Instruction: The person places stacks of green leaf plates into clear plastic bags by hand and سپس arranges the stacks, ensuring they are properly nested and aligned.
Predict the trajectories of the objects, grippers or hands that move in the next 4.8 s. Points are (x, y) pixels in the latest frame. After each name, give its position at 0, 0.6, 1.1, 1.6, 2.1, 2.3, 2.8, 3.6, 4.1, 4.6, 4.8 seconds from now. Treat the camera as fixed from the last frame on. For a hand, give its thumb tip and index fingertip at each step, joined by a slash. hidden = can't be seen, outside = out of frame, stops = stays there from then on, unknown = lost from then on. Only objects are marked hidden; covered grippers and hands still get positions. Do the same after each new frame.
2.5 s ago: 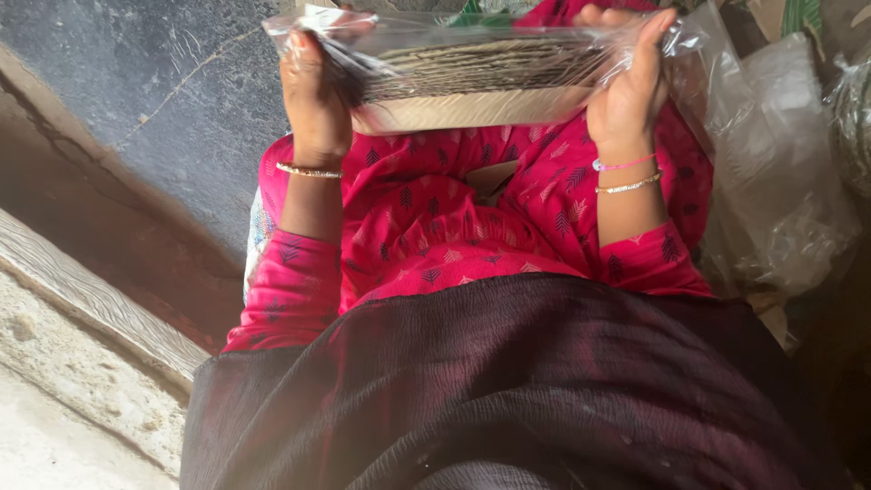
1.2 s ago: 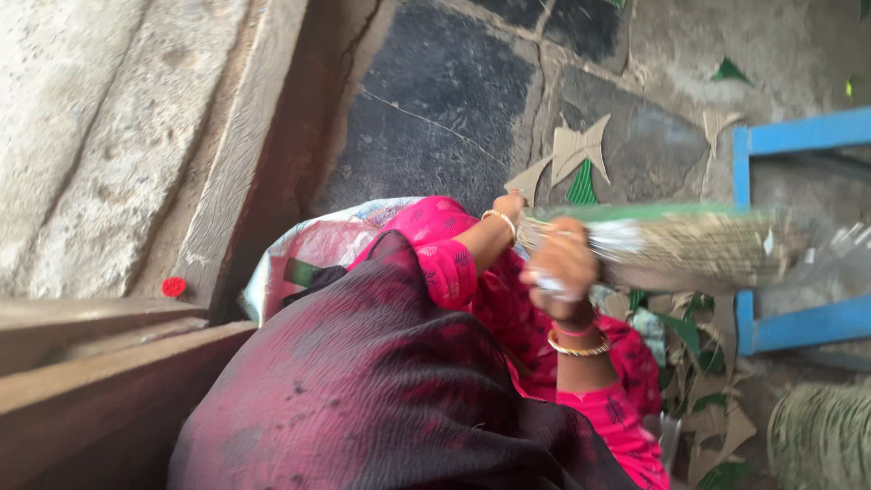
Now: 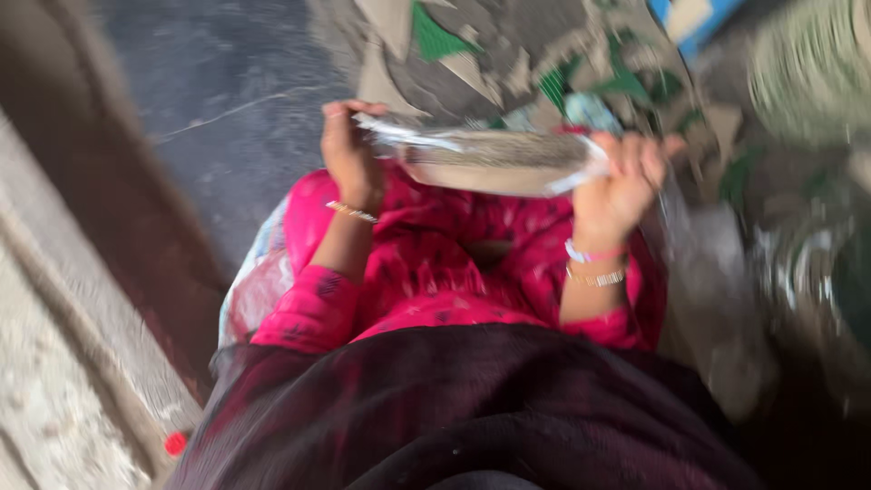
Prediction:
stack of green leaf plates in clear plastic bag: (493, 158) (518, 162) (531, 179) (493, 164) (481, 166) (479, 169) (495, 170) (490, 176) (500, 165) (494, 162) (487, 155)
left hand: (331, 106)/(358, 106) (452, 168)/(454, 129) (397, 133)/(418, 145) (481, 149)/(504, 166) (479, 220)/(479, 102) (454, 215)/(454, 111) (482, 172)/(499, 150) (472, 164)/(474, 166) (438, 144)/(450, 139) (409, 145)/(415, 135) (408, 131)/(418, 124)
right hand: (661, 140)/(666, 153) (669, 143)/(652, 165) (722, 164)/(686, 174) (462, 221)/(523, 138) (513, 163)/(527, 166) (501, 158)/(513, 156) (461, 170)/(464, 176) (530, 177)/(544, 147) (600, 175)/(615, 172) (579, 219)/(608, 140) (556, 182)/(557, 121)

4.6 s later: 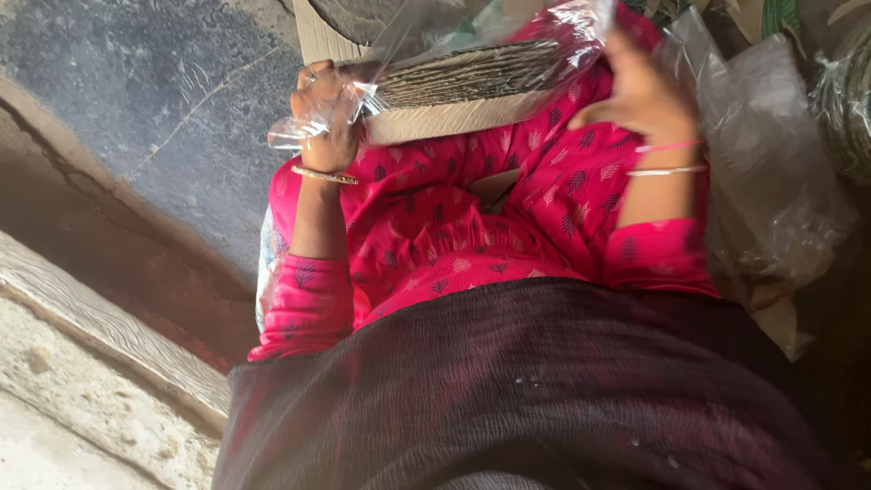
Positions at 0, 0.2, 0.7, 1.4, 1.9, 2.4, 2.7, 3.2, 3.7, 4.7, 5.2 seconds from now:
stack of green leaf plates in clear plastic bag: (456, 87) (442, 84) (436, 75) (409, 84) outside (343, 175) outside (409, 37) outside outside outside
left hand: (357, 97)/(359, 84) (346, 84)/(354, 71) (282, 96)/(320, 63) (226, 50)/(264, 57) outside outside outside (226, 15)/(239, 22) outside outside outside
right hand: (572, 130)/(593, 10) (528, 98)/(517, 9) (642, 1)/outside (573, 11)/(558, 50) (312, 280)/(308, 256) outside outside (493, 46)/(493, 79) outside outside outside

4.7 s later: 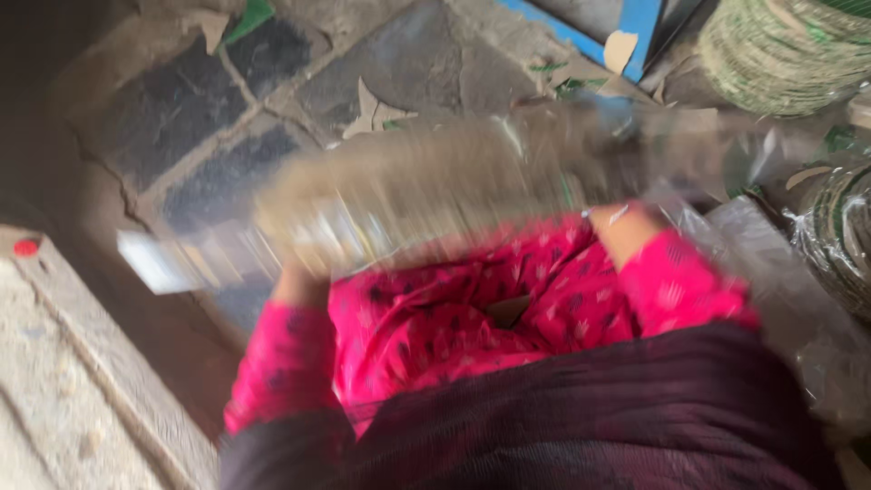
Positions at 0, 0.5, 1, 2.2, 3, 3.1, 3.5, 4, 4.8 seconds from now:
stack of green leaf plates in clear plastic bag: (449, 188) (441, 65) (447, 214) (449, 137) (447, 223) (446, 226) (446, 227) (406, 117) (423, 137)
left hand: (326, 158)/(346, 153) (336, 84)/(362, 105) (365, 184)/(371, 191) (341, 94)/(347, 108) (356, 249)/(357, 250) (359, 250)/(359, 250) (366, 259)/(364, 259) (346, 232)/(348, 225) (307, 55)/(331, 49)
right hand: (544, 90)/(532, 89) (592, 55)/(588, 68) (517, 271)/(530, 278) (586, 52)/(563, 49) (500, 284)/(498, 288) (500, 289)/(497, 290) (500, 279)/(496, 284) (509, 203)/(511, 218) (527, 79)/(534, 79)

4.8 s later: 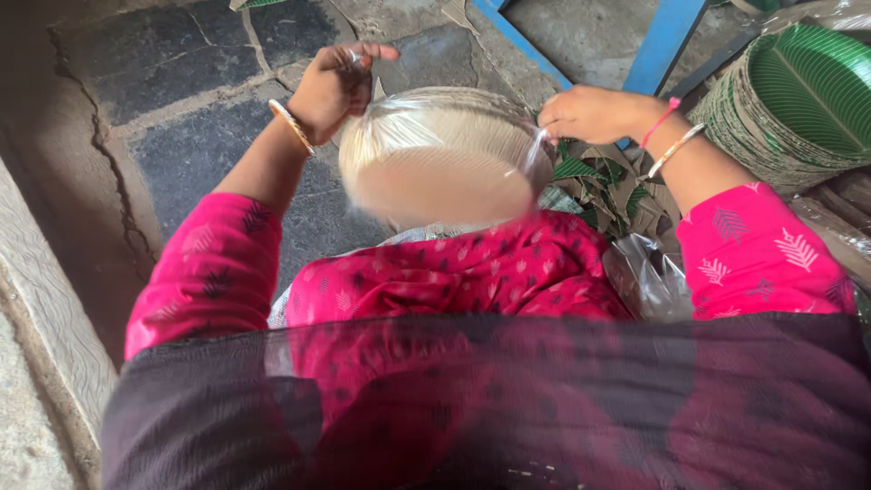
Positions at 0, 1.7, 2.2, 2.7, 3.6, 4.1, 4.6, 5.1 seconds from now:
stack of green leaf plates in clear plastic bag: (446, 161) (548, 17) (460, 47) (428, 108) (435, 129) (444, 159) (559, 321) (448, 102)
right hand: (547, 138)/(552, 141) (594, 138)/(578, 147) (592, 116)/(582, 125) (552, 106)/(544, 107) (483, 273)/(474, 279) (415, 298)/(414, 307) (488, 223)/(483, 220) (535, 165)/(525, 156)

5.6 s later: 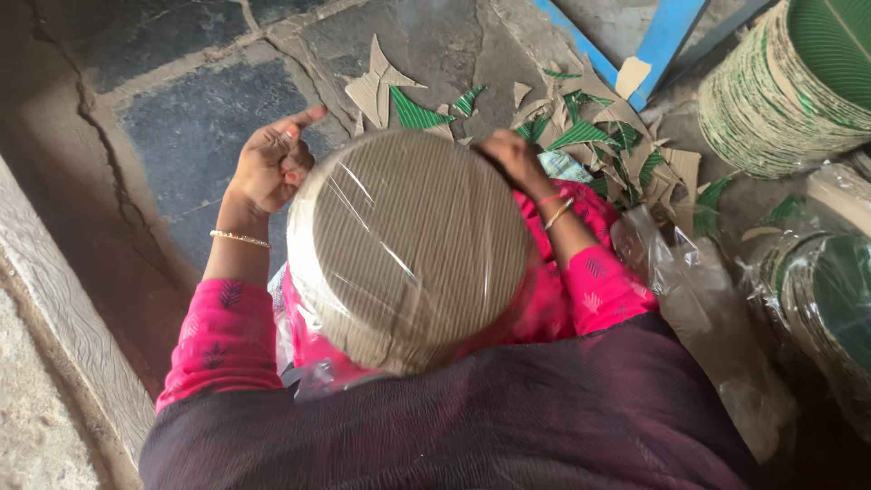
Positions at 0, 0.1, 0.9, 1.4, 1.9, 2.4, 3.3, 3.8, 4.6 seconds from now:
stack of green leaf plates in clear plastic bag: (408, 249) (410, 225) (469, 226) (486, 239) (481, 260) (476, 255) (497, 268) stops
left hand: (290, 119)/(315, 109) (281, 107)/(307, 95) (380, 222)/(397, 211) (382, 238)/(401, 233) (407, 292)/(413, 271) (501, 253)/(502, 195) (527, 260)/(531, 242) (527, 267)/(529, 229) (516, 266)/(546, 247)
right hand: (486, 156)/(476, 148) (493, 127)/(483, 119) (546, 214)/(542, 214) (556, 221)/(554, 228) (554, 203)/(546, 204) (533, 205)/(528, 204) (548, 267)/(549, 263) (542, 238)/(560, 242) (561, 258)/(571, 265)

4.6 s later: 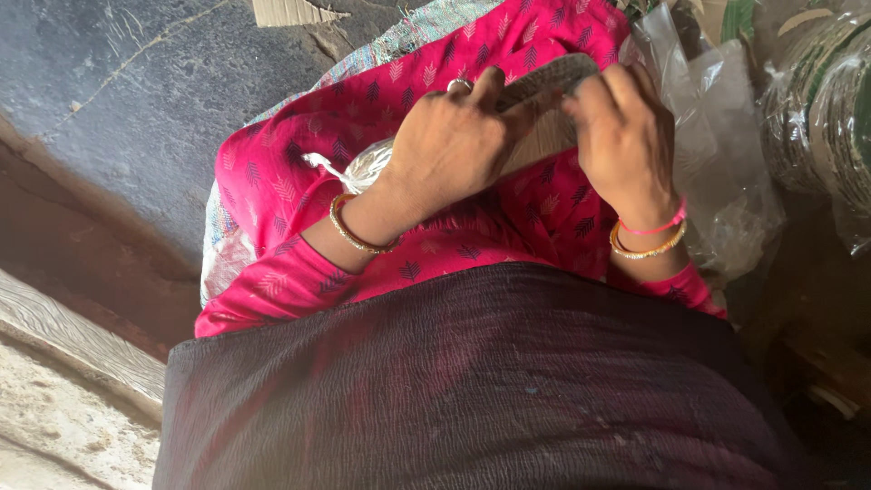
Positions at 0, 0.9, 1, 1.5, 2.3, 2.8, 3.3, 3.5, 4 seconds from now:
stack of green leaf plates in clear plastic bag: (476, 133) (477, 136) (479, 134) (491, 142) (502, 123) (511, 117) (537, 102) (491, 97) (447, 87)
left hand: (509, 128)/(554, 92) (537, 134)/(540, 44) (537, 137)/(540, 43) (479, 199)/(476, 86) (501, 183)/(563, 150) (515, 189)/(569, 139) (511, 186)/(565, 147) (500, 164)/(547, 118) (468, 123)/(465, 49)
right hand: (573, 101)/(586, 111) (546, 90)/(570, 94) (553, 93)/(570, 93) (580, 103)/(590, 96) (628, 119)/(621, 109) (634, 106)/(626, 138) (647, 137)/(634, 164) (598, 105)/(612, 120) (479, 124)/(513, 25)

